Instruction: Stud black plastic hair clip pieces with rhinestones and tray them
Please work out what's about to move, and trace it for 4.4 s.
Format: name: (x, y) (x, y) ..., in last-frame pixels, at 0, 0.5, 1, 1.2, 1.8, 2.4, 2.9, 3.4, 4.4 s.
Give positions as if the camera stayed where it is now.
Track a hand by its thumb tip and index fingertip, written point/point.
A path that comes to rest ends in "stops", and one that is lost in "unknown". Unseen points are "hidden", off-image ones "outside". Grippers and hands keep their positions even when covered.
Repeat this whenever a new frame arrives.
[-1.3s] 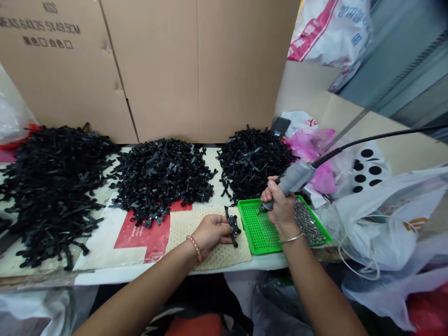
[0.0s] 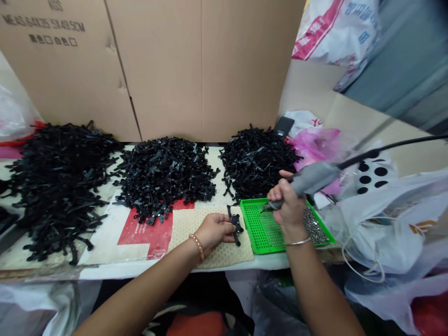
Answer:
grey electric screwdriver: (305, 183) (283, 187) (281, 188) stops
right hand: (280, 181)/(281, 175) (258, 186)/(256, 183) (255, 188)/(256, 185) (256, 189)/(256, 186) (254, 191)/(255, 188) stops

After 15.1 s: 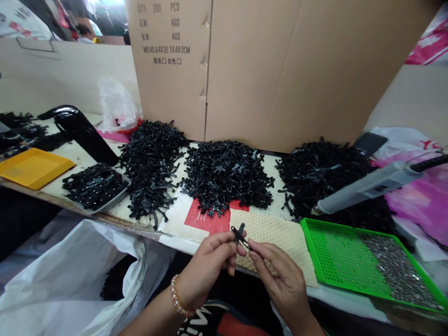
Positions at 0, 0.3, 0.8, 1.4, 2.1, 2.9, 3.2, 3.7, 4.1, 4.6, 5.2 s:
black plastic clip arm: (239, 233) (242, 232) (223, 224) (228, 216) (235, 233) (230, 262) (239, 259) (251, 255) (251, 255) (250, 250) hidden
slotted black plastic clip arm: (241, 239) (241, 240) (226, 236) (231, 228) (237, 249) (239, 271) (242, 272) (247, 273) (247, 274) (246, 268) (247, 264)
cross-shaped black plastic piece: hidden hidden (243, 204) (243, 212) (252, 233) (249, 243) (247, 244) (253, 239) (254, 239) (251, 236) (251, 232)
left hand: (241, 246)/(245, 245) (241, 237)/(245, 250) (226, 222)/(228, 234) (228, 214)/(235, 221) (235, 233)/(241, 236) (244, 248)/(246, 255) (254, 253)/(252, 267) (254, 252)/(256, 267) (255, 252)/(256, 270) (256, 249)/(255, 258) (256, 245)/(256, 254)
right hand: (255, 257)/(248, 244) (252, 260)/(245, 246) (247, 204)/(241, 201) (242, 213)/(241, 207) (252, 231)/(242, 224) (264, 255)/(264, 238) (254, 248)/(247, 237) (259, 241)/(253, 231) (259, 239)/(252, 230) (257, 241)/(254, 230) (255, 235)/(252, 221)

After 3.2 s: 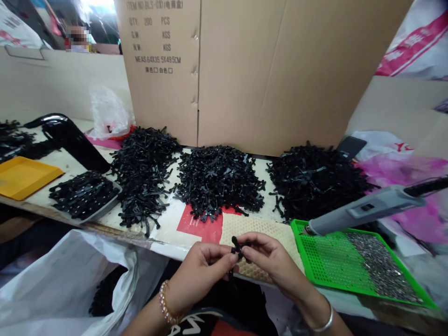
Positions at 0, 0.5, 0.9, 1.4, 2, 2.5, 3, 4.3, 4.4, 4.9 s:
black plastic clip arm: (229, 263) (241, 258) (241, 258) (240, 254) hidden hidden hidden (219, 247) stops
slotted black plastic clip arm: (232, 276) (236, 277) (236, 278) (236, 271) (237, 268) (237, 265) (240, 265) (243, 266) (243, 266) (244, 271)
cross-shaped black plastic piece: (238, 247) (243, 242) (244, 242) (241, 239) (241, 236) (243, 234) (243, 233) (247, 235) (246, 236) (248, 240)
left hand: (243, 256)/(242, 271) (243, 255)/(246, 270) (244, 255)/(246, 273) (245, 252)/(246, 261) (245, 248)/(246, 257) (245, 246)/(246, 254) (245, 246)/(247, 256) (241, 244)/(231, 240) (242, 245)/(231, 242) (246, 248)/(234, 237)
right hand: (244, 251)/(238, 240) (248, 244)/(244, 234) (248, 241)/(243, 234) (246, 244)/(244, 233) (245, 239)/(243, 224) (244, 237)/(244, 223) (245, 237)/(244, 224) (250, 239)/(254, 230) (251, 240)/(256, 234) (255, 242)/(254, 233)

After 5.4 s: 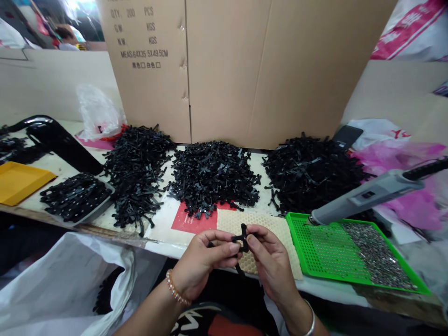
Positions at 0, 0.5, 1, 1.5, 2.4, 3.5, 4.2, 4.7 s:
black plastic clip arm: (214, 245) hidden hidden hidden (215, 239) (230, 230) (230, 228) (238, 222)
slotted black plastic clip arm: (238, 266) (236, 268) (236, 268) (238, 269) (230, 261) (243, 256) (243, 252) (248, 246)
left hand: (240, 246)/(231, 240) (242, 251)/(234, 243) (244, 252)/(237, 243) (245, 252)/(237, 246) (237, 241)/(225, 226) (242, 237)/(241, 241) (241, 236)/(242, 241) (254, 230)/(246, 235)
right hand: (251, 237)/(249, 230) (251, 235)/(246, 224) (250, 233)/(246, 222) (252, 236)/(247, 225) (246, 236)/(243, 224) (247, 243)/(239, 242) (245, 246)/(243, 234) (291, 239)/(322, 219)

